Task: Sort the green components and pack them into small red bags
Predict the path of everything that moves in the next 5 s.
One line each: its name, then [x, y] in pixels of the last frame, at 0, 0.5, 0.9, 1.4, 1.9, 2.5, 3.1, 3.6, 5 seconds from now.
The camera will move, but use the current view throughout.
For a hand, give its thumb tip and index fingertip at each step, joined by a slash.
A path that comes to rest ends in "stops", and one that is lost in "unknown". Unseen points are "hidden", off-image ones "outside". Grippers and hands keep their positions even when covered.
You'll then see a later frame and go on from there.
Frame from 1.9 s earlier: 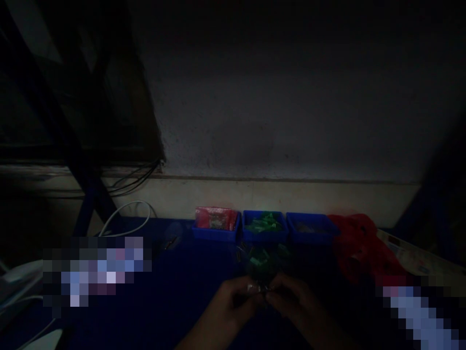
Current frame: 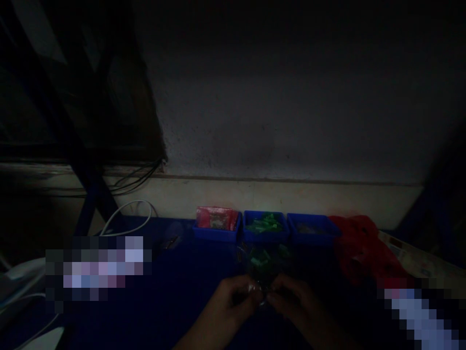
left hand: [265, 292]/[267, 307] [264, 295]/[265, 303] [265, 292]/[264, 302] [258, 284]/[259, 298] [254, 273]/[263, 291] [257, 289]/[262, 292] [255, 292]/[262, 292] [256, 292]/[262, 293] [257, 282]/[262, 292]
right hand: [268, 293]/[271, 303] [268, 293]/[270, 300] [269, 291]/[272, 301] [270, 288]/[269, 291] [275, 282]/[268, 283] [271, 291]/[267, 291] [272, 292]/[267, 292] [271, 291]/[267, 292] [273, 282]/[269, 286]

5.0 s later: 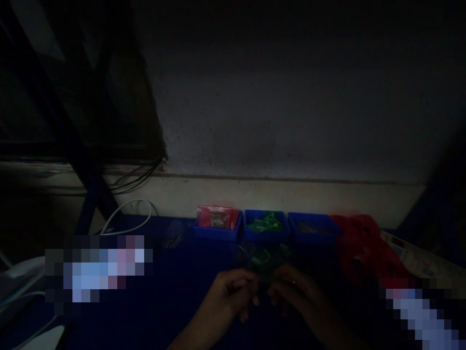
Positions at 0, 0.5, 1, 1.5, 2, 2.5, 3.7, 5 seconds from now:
small clear plastic bag: [264, 286] [263, 287] [262, 284] [264, 281] [279, 252] hidden hidden hidden
left hand: [258, 281]/[263, 290] [258, 287]/[265, 290] [255, 283]/[262, 287] [254, 287]/[264, 284] [255, 292]/[270, 290] [251, 297]/[268, 299] [248, 294]/[263, 294] [259, 319]/[276, 306]
right hand: [274, 280]/[270, 284] [279, 285]/[268, 286] [279, 282]/[268, 284] [280, 283]/[269, 283] [292, 258]/[282, 250] [303, 245]/[296, 232] [277, 300]/[269, 300] [272, 295]/[266, 304]

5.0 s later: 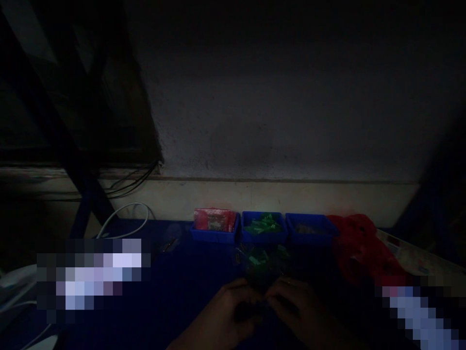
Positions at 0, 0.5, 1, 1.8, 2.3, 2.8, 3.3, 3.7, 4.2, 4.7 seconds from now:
left hand: [258, 323]/[274, 309] [253, 312]/[259, 319] [258, 317]/[267, 321] [260, 306]/[264, 319] [258, 311]/[262, 314] [254, 322]/[262, 320] [254, 314]/[257, 312] [255, 314]/[264, 317] stops
right hand: [270, 298]/[265, 307] [266, 304]/[266, 308] [264, 310]/[267, 317] [266, 306]/[267, 318] [268, 302]/[268, 310] [272, 312]/[270, 319] [268, 308]/[268, 308] [270, 306]/[270, 308] [273, 301]/[271, 303] [271, 306]/[273, 310]

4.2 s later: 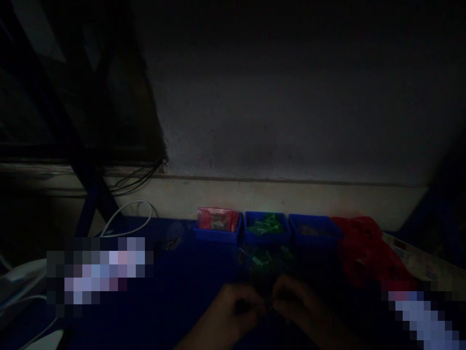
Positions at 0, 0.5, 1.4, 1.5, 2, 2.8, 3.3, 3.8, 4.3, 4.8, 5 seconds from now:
left hand: [259, 313]/[268, 317] [260, 312]/[269, 319] [264, 314]/[271, 319] [263, 314]/[271, 319] [267, 315]/[271, 321] [269, 306]/[274, 315] [264, 310]/[268, 316] [265, 306]/[268, 316] [266, 312]/[268, 314] [266, 315]/[268, 320] [268, 304]/[266, 315]
right hand: [276, 302]/[274, 304] [275, 307]/[276, 311] [276, 311]/[275, 313] [277, 308]/[276, 311] [277, 311]/[274, 313] [271, 299]/[272, 309] [269, 319]/[272, 318] [268, 316]/[271, 318] [267, 320]/[268, 324] [267, 315]/[268, 330] [268, 308]/[267, 316]

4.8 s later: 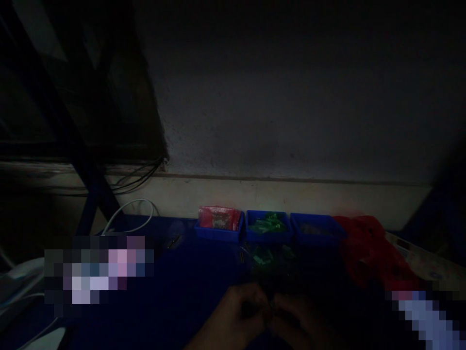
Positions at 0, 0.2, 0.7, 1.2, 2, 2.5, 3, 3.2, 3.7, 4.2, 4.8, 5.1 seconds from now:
small clear plastic bag: [270, 305] [268, 300] [269, 306] [272, 307] [268, 306] [269, 301] [267, 287] [266, 284] [267, 283] [265, 285] [269, 289] [267, 282]
left hand: [269, 314]/[270, 319] [270, 303]/[268, 315] [269, 303]/[266, 311] [269, 303]/[266, 318] [267, 298]/[267, 310] [268, 298]/[268, 310] [261, 283]/[268, 287] [262, 287]/[266, 286] [262, 288]/[265, 297] [263, 286]/[261, 277] [263, 286]/[262, 281] [261, 281]/[258, 265]
right hand: [269, 315]/[271, 329] [270, 307]/[270, 316] [272, 299]/[274, 310] [273, 298]/[270, 296] [271, 299]/[276, 312] [273, 296]/[273, 305] [276, 286]/[267, 290] [276, 286]/[267, 283] [275, 290]/[268, 290] [274, 293]/[266, 292] [281, 287]/[271, 284] [282, 282]/[274, 280]

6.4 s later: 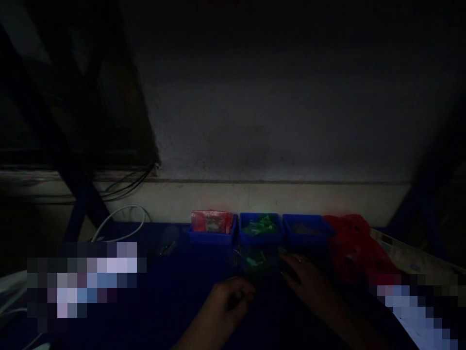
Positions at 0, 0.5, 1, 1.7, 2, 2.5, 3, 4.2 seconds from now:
clear bag of green components: hidden [278, 260] [279, 265] [259, 296] [259, 298] [258, 298] [261, 291] [260, 291]
left hand: [249, 299]/[257, 299] [249, 301]/[258, 301] [256, 297]/[260, 289] [259, 302]/[263, 312] [258, 307]/[263, 312] [259, 301]/[262, 309] [258, 297]/[260, 304] [262, 305]/[266, 306]
right hand: [287, 271]/[276, 256] [286, 271]/[278, 257] [292, 264]/[278, 259] [267, 299]/[268, 297] [265, 304]/[263, 302] [265, 306]/[265, 306] [264, 299]/[259, 290] [266, 299]/[262, 297]

